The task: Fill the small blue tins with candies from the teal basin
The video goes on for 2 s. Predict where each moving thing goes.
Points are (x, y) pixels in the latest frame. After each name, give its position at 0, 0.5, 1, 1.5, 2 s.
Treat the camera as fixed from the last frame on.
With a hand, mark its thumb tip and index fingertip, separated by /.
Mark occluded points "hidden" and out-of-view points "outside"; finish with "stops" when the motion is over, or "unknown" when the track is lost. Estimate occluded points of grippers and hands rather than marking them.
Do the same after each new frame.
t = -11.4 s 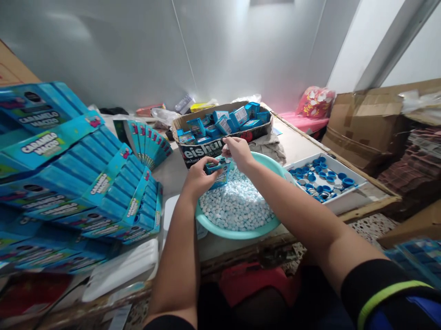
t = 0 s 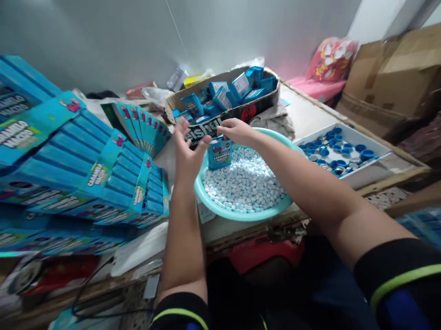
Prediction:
small blue candy tin: (219, 152) (217, 152) (210, 151) stops
left hand: (210, 138)/(189, 120) (216, 154)/(212, 142) (212, 150)/(201, 143) stops
right hand: (216, 128)/(219, 136) (221, 132)/(219, 135) (225, 158)/(224, 157) (233, 167)/(236, 164) (236, 169)/(239, 166)

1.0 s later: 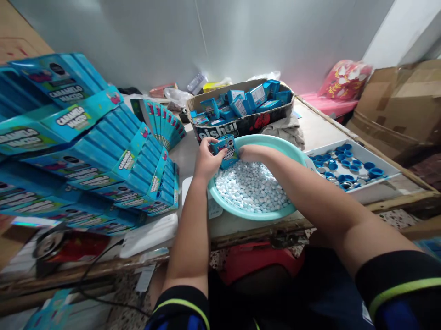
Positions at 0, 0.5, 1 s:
right hand: (237, 160)/(236, 159) (243, 170)/(247, 167) (246, 171)/(249, 169)

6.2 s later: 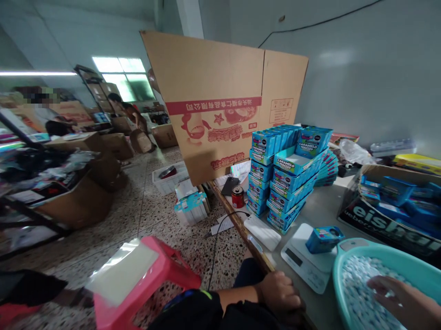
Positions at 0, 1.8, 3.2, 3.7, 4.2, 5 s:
small blue candy tin: (324, 239) (324, 239) (324, 239) (324, 239) (365, 234) (321, 222)
left hand: outside/(295, 303) (298, 311)/(288, 296) (304, 291)/(304, 294) (312, 259)/(311, 247) (351, 231)/(370, 222) (324, 232)/(315, 219)
right hand: (369, 291)/(364, 293) (368, 296)/(376, 308) (394, 294)/(377, 277) (371, 288)/(375, 279) (422, 242)/(402, 240) (390, 263)/(379, 256)

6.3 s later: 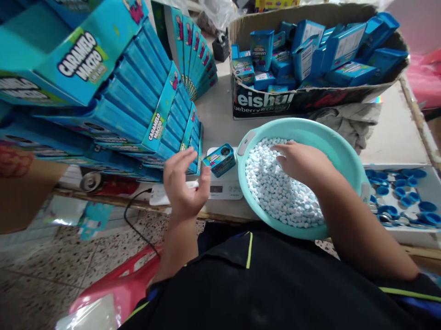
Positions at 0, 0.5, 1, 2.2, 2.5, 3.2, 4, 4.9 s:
small blue candy tin: (220, 160) (216, 153) (229, 146) (239, 144) (245, 149) (210, 156) stops
left hand: (209, 173)/(196, 154) (225, 158)/(206, 130) (233, 163)/(251, 144) (245, 160)/(261, 143) (241, 159)/(245, 138) (219, 158)/(209, 144) (164, 185)/(148, 183) (276, 188)/(272, 184)
right hand: (279, 158)/(272, 151) (259, 138)/(254, 134) (264, 128)/(256, 135) (269, 131)/(262, 139) (277, 123)/(259, 130) (258, 172)/(258, 163) (275, 179)/(277, 184) unknown

